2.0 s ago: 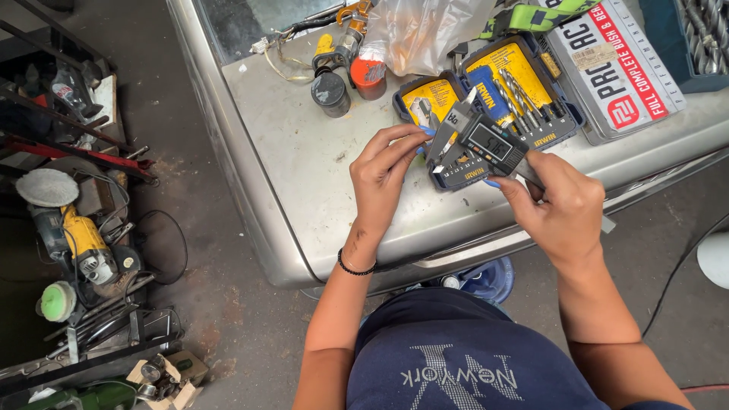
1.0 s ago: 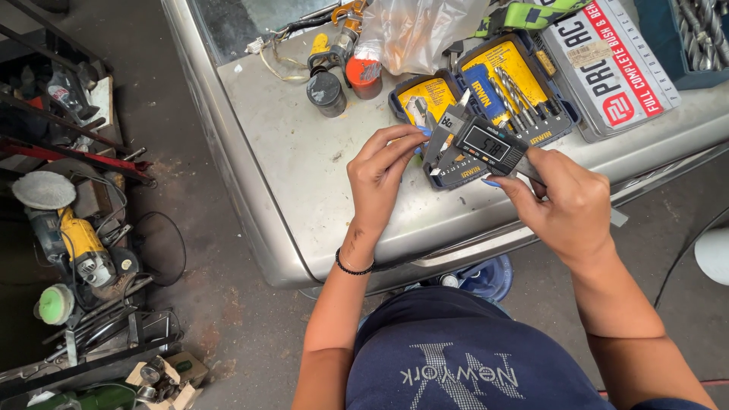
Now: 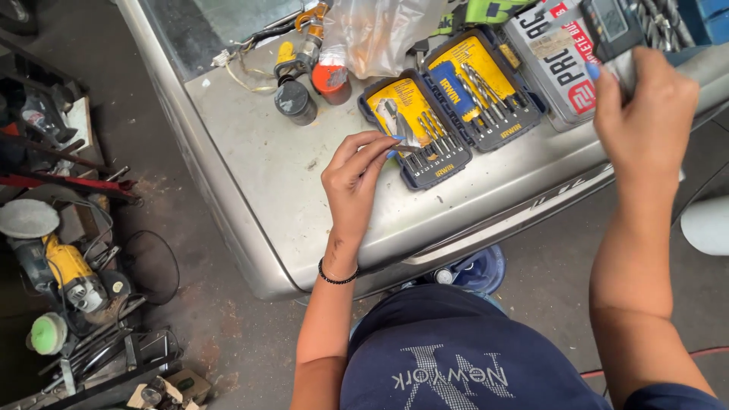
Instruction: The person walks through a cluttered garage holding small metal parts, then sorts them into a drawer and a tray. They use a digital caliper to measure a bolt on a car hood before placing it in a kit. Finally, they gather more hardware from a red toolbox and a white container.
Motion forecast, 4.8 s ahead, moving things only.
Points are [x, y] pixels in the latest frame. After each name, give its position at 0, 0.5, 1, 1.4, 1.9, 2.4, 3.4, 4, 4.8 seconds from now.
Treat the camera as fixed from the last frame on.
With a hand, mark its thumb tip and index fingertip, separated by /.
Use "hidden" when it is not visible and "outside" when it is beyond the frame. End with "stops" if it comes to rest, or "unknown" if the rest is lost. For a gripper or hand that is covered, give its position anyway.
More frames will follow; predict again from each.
digital caliper: [616, 40] [599, 36] [587, 31] [588, 30] [596, 37] stops
steel drill bit: [407, 148] [409, 141] [418, 131] [443, 128] [475, 110] [484, 71] [464, 105] [467, 112] [471, 118]
spark plug: hidden [365, 172] [371, 167] [383, 168] hidden hidden hidden hidden hidden
left hand: [386, 150]/[395, 141] [389, 150]/[397, 140] [393, 148]/[399, 142] [404, 141]/[417, 132] [452, 123]/[465, 111] [412, 138]/[421, 123] [430, 156]/[428, 134] [430, 158]/[428, 134] [423, 155]/[411, 130]
right hand: [607, 73]/[632, 81] [589, 63]/[621, 62] [578, 53]/[608, 45] [580, 47]/[609, 37] [466, 124]/[467, 102] [484, 72]/[471, 38] [454, 83]/[444, 71] [465, 91]/[446, 78] [495, 81]/[460, 96]

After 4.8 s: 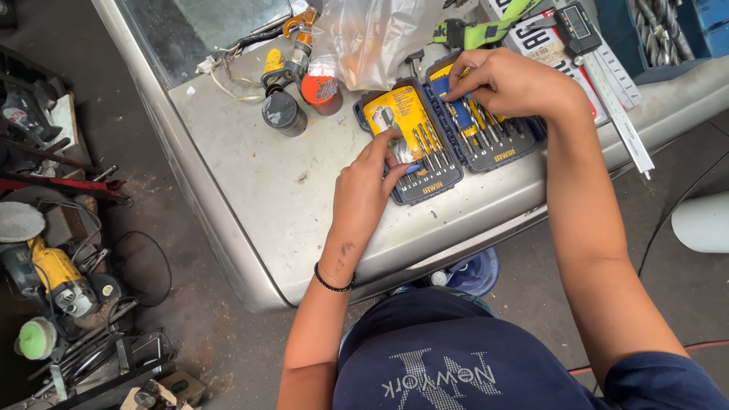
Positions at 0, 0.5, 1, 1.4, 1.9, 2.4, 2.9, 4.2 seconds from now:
spark plug: hidden hidden hidden hidden [383, 151] [403, 158] [224, 268] outside
left hand: [410, 165]/[398, 139] [404, 168]/[393, 144] [405, 169]/[395, 149] [406, 169]/[396, 148] [359, 121]/[382, 102] [384, 140]/[398, 113] [226, 292]/[218, 261] outside
right hand: [483, 89]/[448, 103] [494, 183]/[447, 104] [490, 189]/[451, 112] [488, 188]/[449, 112] [430, 196]/[418, 104] [395, 176]/[390, 147] [224, 261]/[221, 252] outside

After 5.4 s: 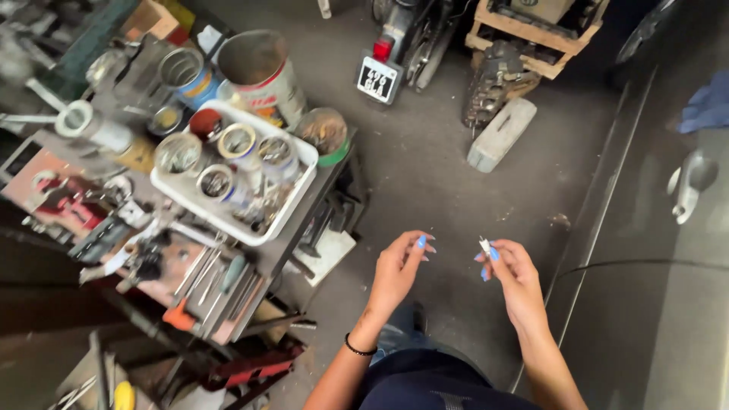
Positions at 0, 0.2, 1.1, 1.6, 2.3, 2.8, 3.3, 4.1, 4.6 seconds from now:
spark plug: [486, 247] [496, 181] outside outside outside outside outside hidden hidden
left hand: [422, 241]/[430, 237] [431, 173]/[434, 164] outside outside outside outside outside outside outside
right hand: [495, 254]/[493, 246] [504, 186]/[501, 175] outside outside outside outside outside outside outside

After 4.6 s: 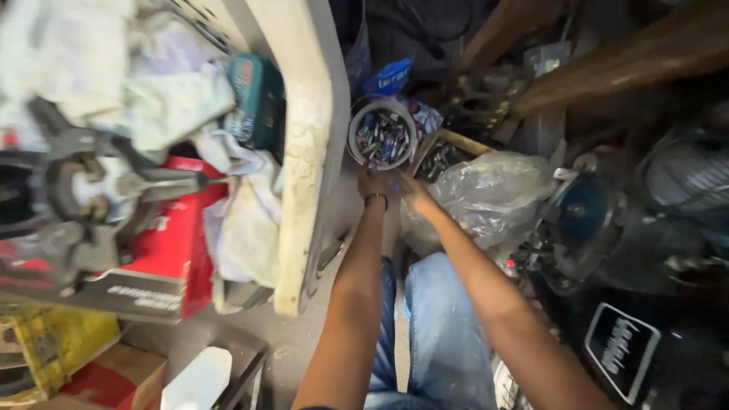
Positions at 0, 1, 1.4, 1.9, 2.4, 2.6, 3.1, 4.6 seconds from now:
left hand: [376, 164]/[367, 156] outside outside outside outside outside outside outside
right hand: [398, 195]/[392, 167] outside outside outside outside outside outside unknown

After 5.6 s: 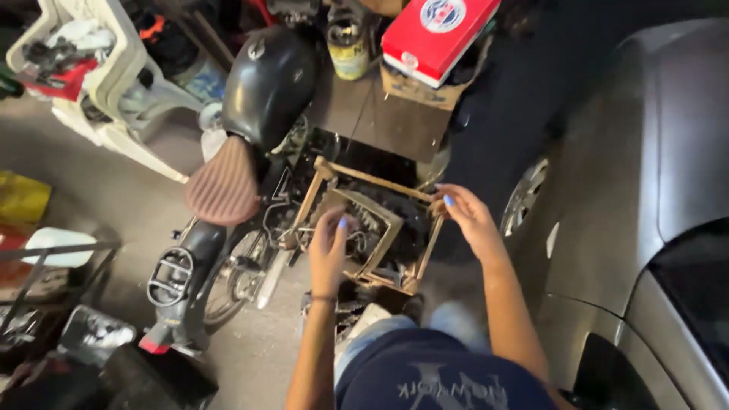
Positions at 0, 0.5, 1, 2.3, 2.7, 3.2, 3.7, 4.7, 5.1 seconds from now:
left hand: [344, 223]/[342, 208] [387, 150]/[382, 145] [445, 21]/[436, 22] outside outside outside outside outside outside
right hand: [443, 199]/[439, 185] [452, 101]/[440, 98] [485, 7]/[471, 6] outside outside outside outside outside outside

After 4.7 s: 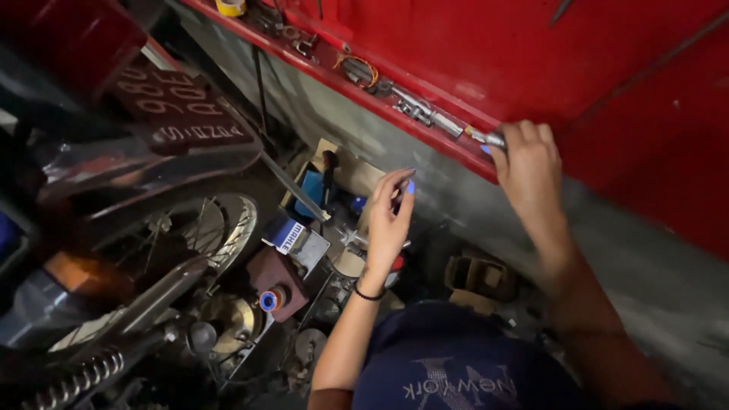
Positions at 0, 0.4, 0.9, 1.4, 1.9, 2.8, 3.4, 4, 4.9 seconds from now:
long steel punch tool: [431, 113] [431, 113] [435, 109] [467, 110] [402, 95] [500, 110] [519, 117] [467, 98] [440, 95]
small white tube with yellow cap: [476, 134] hidden hidden hidden [474, 132] [543, 139] [565, 141] [476, 142] [465, 130]
chrome bit socket: [494, 140] [493, 142] [490, 145] [487, 149] [487, 149] [487, 149] [487, 149] [475, 149] [464, 140]
left hand: [411, 187]/[410, 170] [401, 175]/[402, 155] [397, 180]/[399, 160] [458, 103]/[473, 88] [420, 104]/[424, 89] [506, 123]/[507, 103] [507, 128]/[521, 108] [463, 108]/[472, 86] [446, 110]/[443, 86]
right hand: [490, 151]/[502, 132] [457, 145]/[459, 131] [464, 124]/[464, 119] [514, 131]/[506, 114] [492, 139]/[493, 143] [554, 145]/[558, 137] [568, 146]/[575, 141] [493, 159]/[488, 145] [507, 162]/[487, 157]

